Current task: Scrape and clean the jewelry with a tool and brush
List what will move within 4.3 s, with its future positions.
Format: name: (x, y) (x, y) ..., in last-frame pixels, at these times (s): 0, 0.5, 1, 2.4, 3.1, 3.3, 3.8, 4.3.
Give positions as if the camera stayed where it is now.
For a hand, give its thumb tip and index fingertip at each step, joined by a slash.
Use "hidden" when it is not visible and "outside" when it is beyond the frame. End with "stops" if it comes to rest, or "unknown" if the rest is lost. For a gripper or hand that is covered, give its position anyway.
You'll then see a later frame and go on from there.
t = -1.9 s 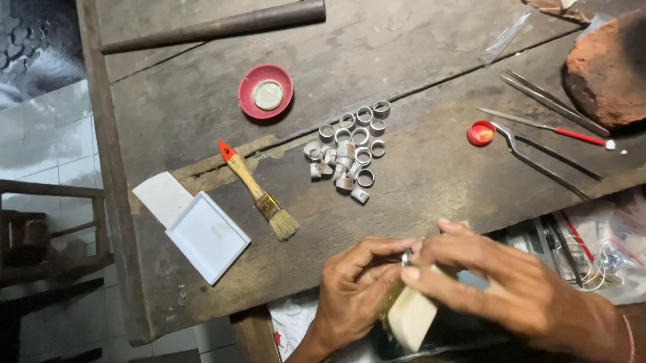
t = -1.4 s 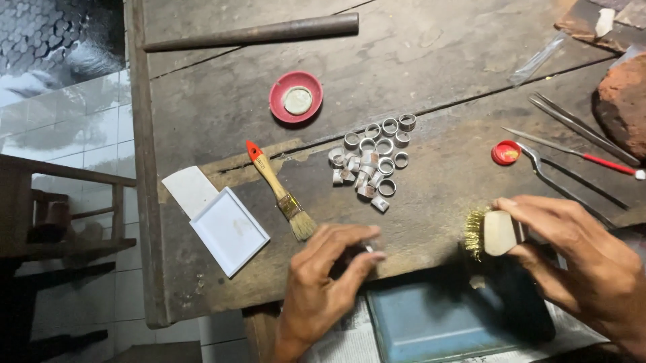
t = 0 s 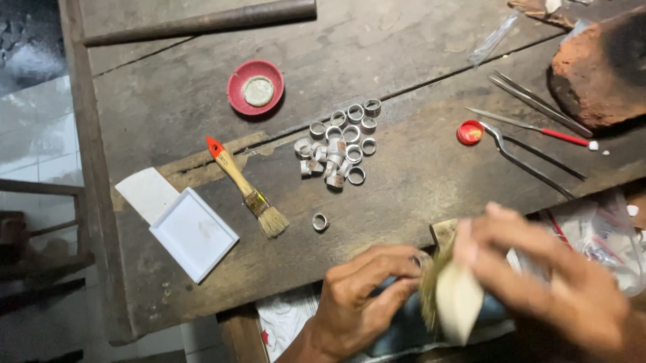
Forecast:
brass wire brush with wooden handle: (454, 296) (442, 238) (473, 274) (470, 218) (434, 260) (422, 347) (476, 247) (454, 281)
silver ring: (417, 264) (427, 282) (423, 280) hidden (308, 233) stops
silver ring: (335, 179) (335, 179) (335, 179) (336, 200) (413, 280) (414, 286) (424, 275) (416, 279)
left hand: (424, 286)/(424, 279) (422, 297)/(417, 290) (420, 297)/(418, 286) (343, 215)/(342, 209) (415, 288)/(410, 253) (421, 296)/(410, 241) (420, 298)/(413, 252) (409, 275)/(414, 259)
right hand: (486, 276)/(451, 244) (485, 259)/(445, 227) (508, 289)/(468, 237) (484, 236)/(480, 195) (475, 276)/(435, 247) (474, 328)/(419, 297) (498, 250)/(482, 210) (485, 279)/(447, 243)

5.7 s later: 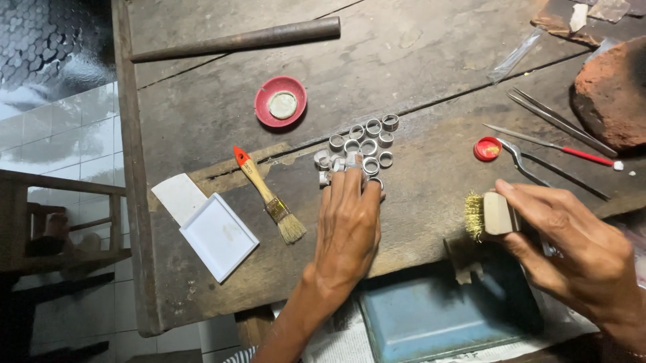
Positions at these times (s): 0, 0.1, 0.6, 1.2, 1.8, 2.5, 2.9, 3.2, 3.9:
brass wire brush with wooden handle: (494, 215) (497, 211) (447, 232) (440, 240) (437, 279) (456, 233) (464, 221) (462, 219) (470, 213)
silver ring: (374, 185) (381, 192) (412, 255) (423, 265) (415, 267) (367, 251) hidden hidden hidden
left hand: (375, 194)/(372, 200) (383, 204)/(382, 202) (412, 272)/(394, 232) (426, 281)/(406, 233) (419, 278)/(418, 254) (361, 251)/(369, 236) (337, 245)/(335, 226) (358, 203)/(350, 186) (332, 188)/(353, 188)
right hand: (506, 231)/(504, 190) (509, 229)/(510, 188) (489, 249)/(452, 218) (483, 237)/(450, 213) (484, 275)/(446, 244) (477, 241)/(461, 208) (481, 231)/(470, 196) (479, 229)/(473, 195) (486, 227)/(483, 190)

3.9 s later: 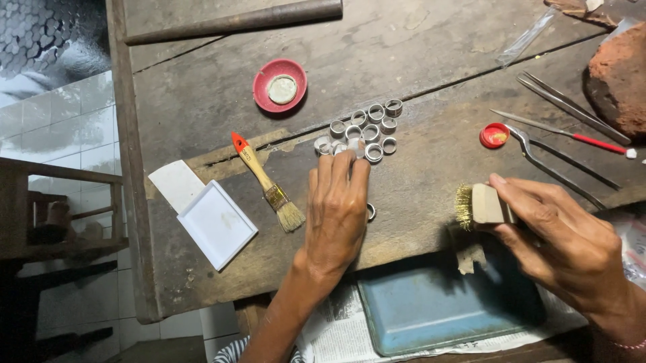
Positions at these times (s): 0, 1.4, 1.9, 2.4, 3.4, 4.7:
brass wire brush with wooden handle: (483, 205) (436, 258) (488, 202) (426, 315) (485, 206) (491, 202)
silver ring: hidden (411, 251) (429, 251) (426, 255) (405, 230) (405, 230)
silver ring: (353, 167) (353, 167) (353, 167) (353, 167) (345, 173) (421, 262)
left hand: (339, 177)/(361, 178) (420, 263)/(425, 238) (431, 271)/(433, 233) (424, 263)/(431, 239) (334, 179)/(346, 178) (425, 275)/(438, 245)
right hand: (499, 220)/(498, 181) (476, 259)/(443, 232) (508, 213)/(502, 174) (488, 287)/(449, 257) (502, 219)/(497, 183) (512, 214)/(507, 176)

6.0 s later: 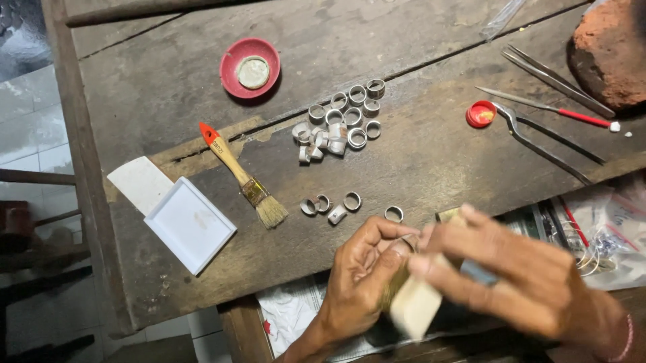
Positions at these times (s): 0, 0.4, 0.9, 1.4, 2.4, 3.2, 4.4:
brass wire brush with wooden handle: (414, 300) (437, 230) (473, 207) (480, 194) (495, 186) (423, 340) (473, 210)
silver ring: (408, 245) (414, 254) (406, 250) (376, 235) (364, 248) stops
silver ring: (305, 154) (305, 154) (305, 154) (305, 154) (321, 174) (418, 256) (421, 254)
left hand: (407, 250)/(418, 244) (413, 254)/(412, 257) (402, 255)/(421, 243) (364, 235)/(380, 218) (314, 183)/(322, 160) (417, 260)/(402, 212) (416, 273)/(426, 239)
right hand: (456, 280)/(430, 258) (473, 239)/(450, 215) (499, 208)/(489, 176) (497, 207)/(495, 167) (503, 199)/(508, 161) (486, 301)/(445, 270) (495, 217)/(488, 181)

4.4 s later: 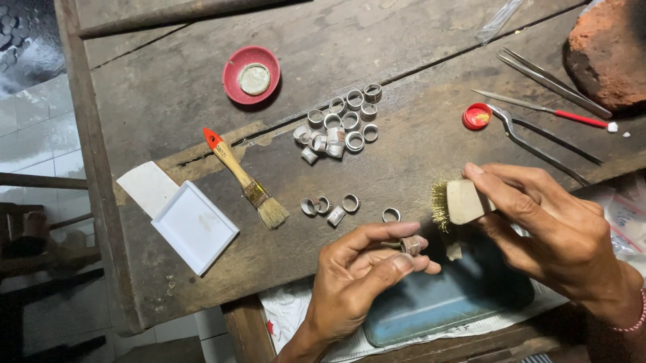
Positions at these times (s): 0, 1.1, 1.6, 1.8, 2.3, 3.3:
brass wire brush with wooden handle: (461, 202) (469, 195) (477, 184) (477, 185) (477, 184) (452, 297)
silver ring: (411, 245) (387, 235) (362, 189) stops
silver ring: (309, 155) (309, 155) (309, 155) (306, 156) (301, 156) (446, 280)
left hand: (404, 262)/(415, 230) (400, 250)/(394, 218) (344, 190)/(340, 167) (305, 167)/(311, 153) (301, 164)/(295, 165) (434, 290)/(439, 267)
right hand: (483, 208)/(474, 172) (491, 206)/(481, 171) (494, 195)/(490, 159) (492, 197)/(489, 159) (492, 195)/(493, 158) (505, 307)/(461, 270)

